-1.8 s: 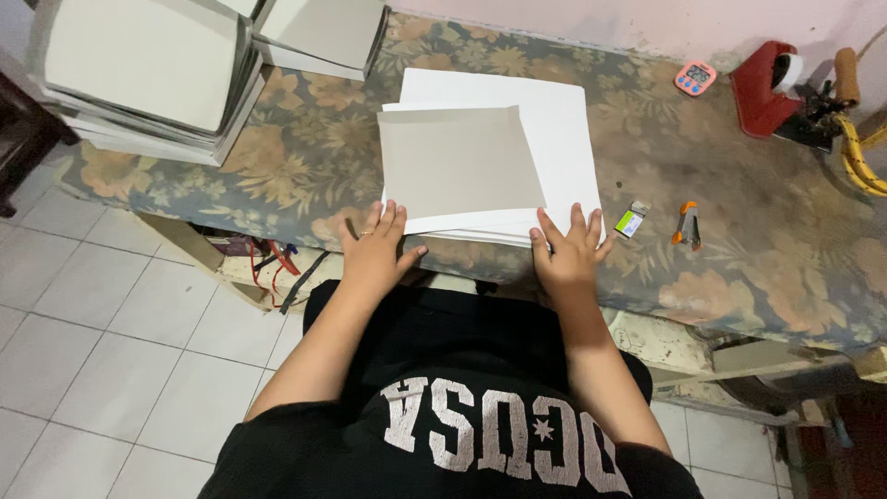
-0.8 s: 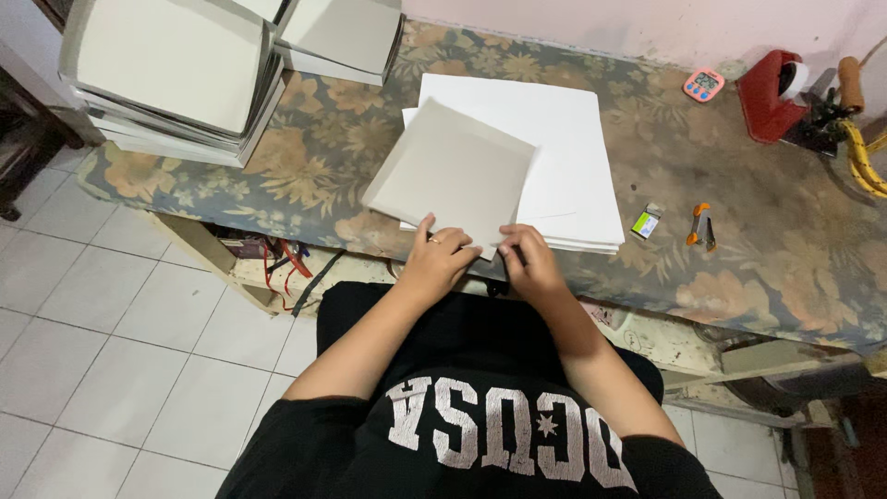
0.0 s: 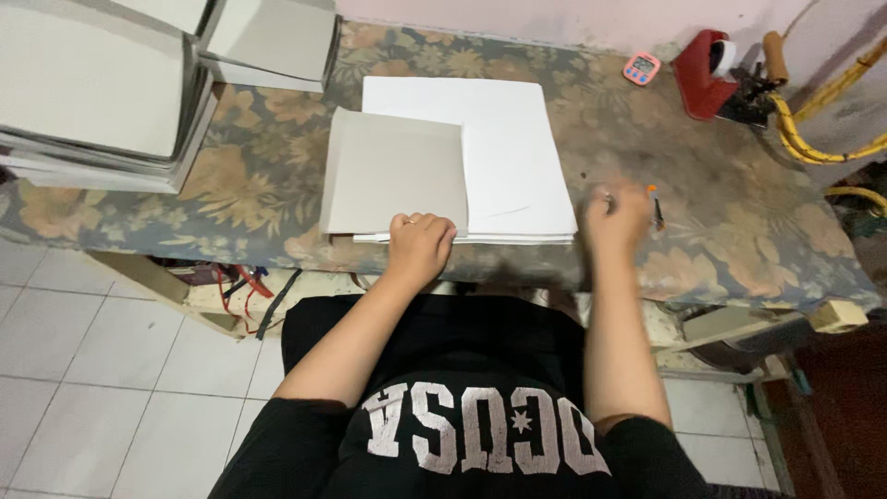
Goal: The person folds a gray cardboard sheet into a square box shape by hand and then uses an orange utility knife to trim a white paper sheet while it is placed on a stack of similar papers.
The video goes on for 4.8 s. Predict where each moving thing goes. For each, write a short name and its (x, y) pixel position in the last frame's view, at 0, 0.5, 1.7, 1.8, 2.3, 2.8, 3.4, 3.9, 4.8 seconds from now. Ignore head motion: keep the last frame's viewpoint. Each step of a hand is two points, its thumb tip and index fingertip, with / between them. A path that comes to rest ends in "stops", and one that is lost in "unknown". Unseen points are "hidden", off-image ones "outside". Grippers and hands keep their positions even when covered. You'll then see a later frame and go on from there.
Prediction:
gray cardboard box sheet: (396, 173) (396, 176) (401, 175) (401, 176) (404, 178) (441, 177) (436, 180) (440, 175) (450, 175)
orange and metal stapler: (654, 207) (612, 193) (465, 217) (464, 217) (465, 229) (533, 210) (437, 255) (441, 249) (431, 235)
left hand: (453, 231)/(449, 232) (456, 229)/(451, 231) (466, 228)/(459, 231) (467, 229)/(463, 232) (457, 243)/(461, 227) (403, 268)/(398, 234) (394, 239)/(387, 238) (419, 249)/(422, 244) (433, 248)/(431, 244)
right hand: (600, 194)/(606, 190) (620, 192)/(607, 194) (491, 202)/(481, 213) (487, 200)/(479, 214) (480, 200)/(478, 213) (521, 198)/(529, 200) (432, 252)/(433, 245) (438, 245)/(437, 236) (459, 220)/(445, 229)

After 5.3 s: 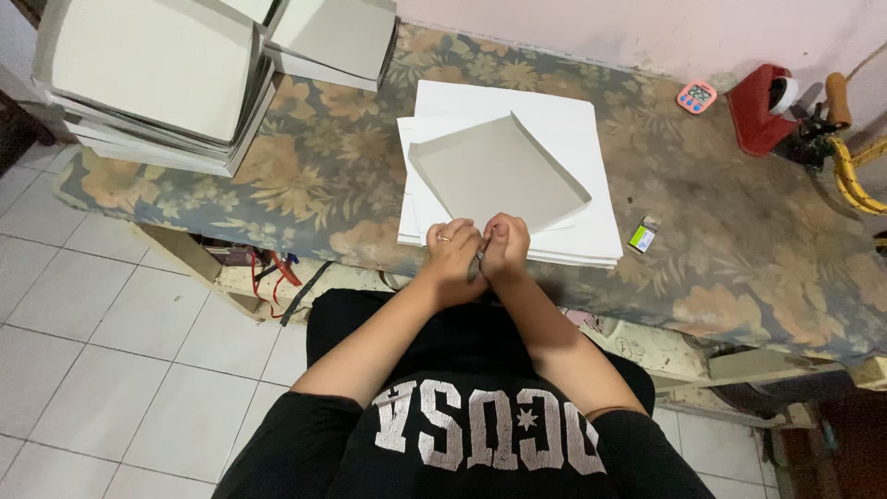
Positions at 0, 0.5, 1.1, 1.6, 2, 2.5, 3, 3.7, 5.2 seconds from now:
gray cardboard box sheet: (498, 177) (472, 178) (462, 194) (484, 189) (479, 185) (451, 182) (455, 187) (456, 196) (480, 196)
orange and metal stapler: (481, 252) (544, 232) (557, 228) (509, 272) (519, 263) (518, 264) (546, 244) (523, 244) (511, 262)
left hand: (483, 273)/(484, 241) (463, 242)/(466, 237) (448, 247)/(458, 229) (468, 259)/(470, 252) (467, 263)/(473, 256) (489, 249)/(494, 240) (501, 248)/(500, 248) (511, 257)/(505, 258) (407, 265)/(426, 244)
right hand: (503, 222)/(489, 237) (541, 219)/(528, 226) (533, 230)/(537, 217) (491, 283)/(493, 265) (500, 257)/(507, 253) (502, 257)/(500, 244) (576, 216)/(549, 226) (545, 236)/(529, 236) (490, 260)/(491, 245)

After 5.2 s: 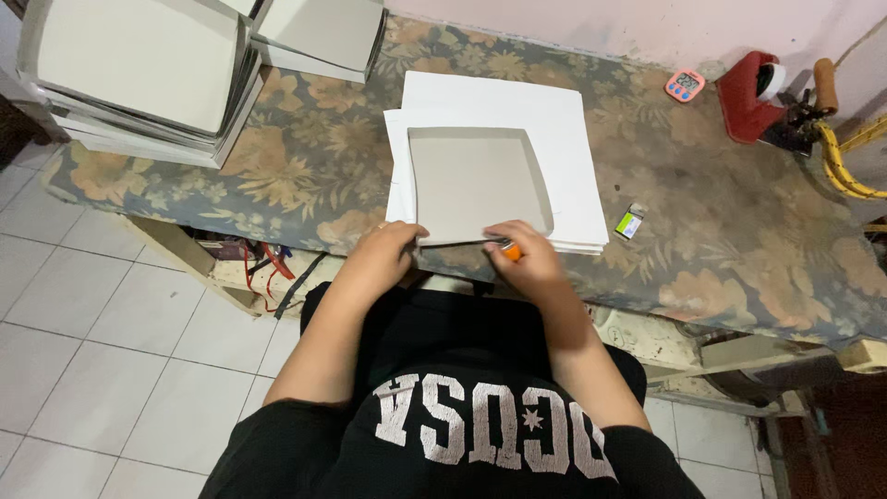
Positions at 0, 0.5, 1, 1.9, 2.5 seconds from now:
gray cardboard box sheet: (477, 184) (486, 186) (493, 171) (479, 169) (484, 167)
orange and metal stapler: (509, 249) (489, 257) (501, 247) (532, 235) (485, 232)
left hand: (406, 254)/(424, 233) (433, 238)/(428, 233) (451, 248)/(455, 242) (466, 242)/(465, 233) (469, 245)/(464, 238)
right hand: (488, 248)/(489, 233) (474, 251)/(475, 244) (483, 237)/(486, 228) (544, 199)/(532, 211) (516, 218)/(486, 221)

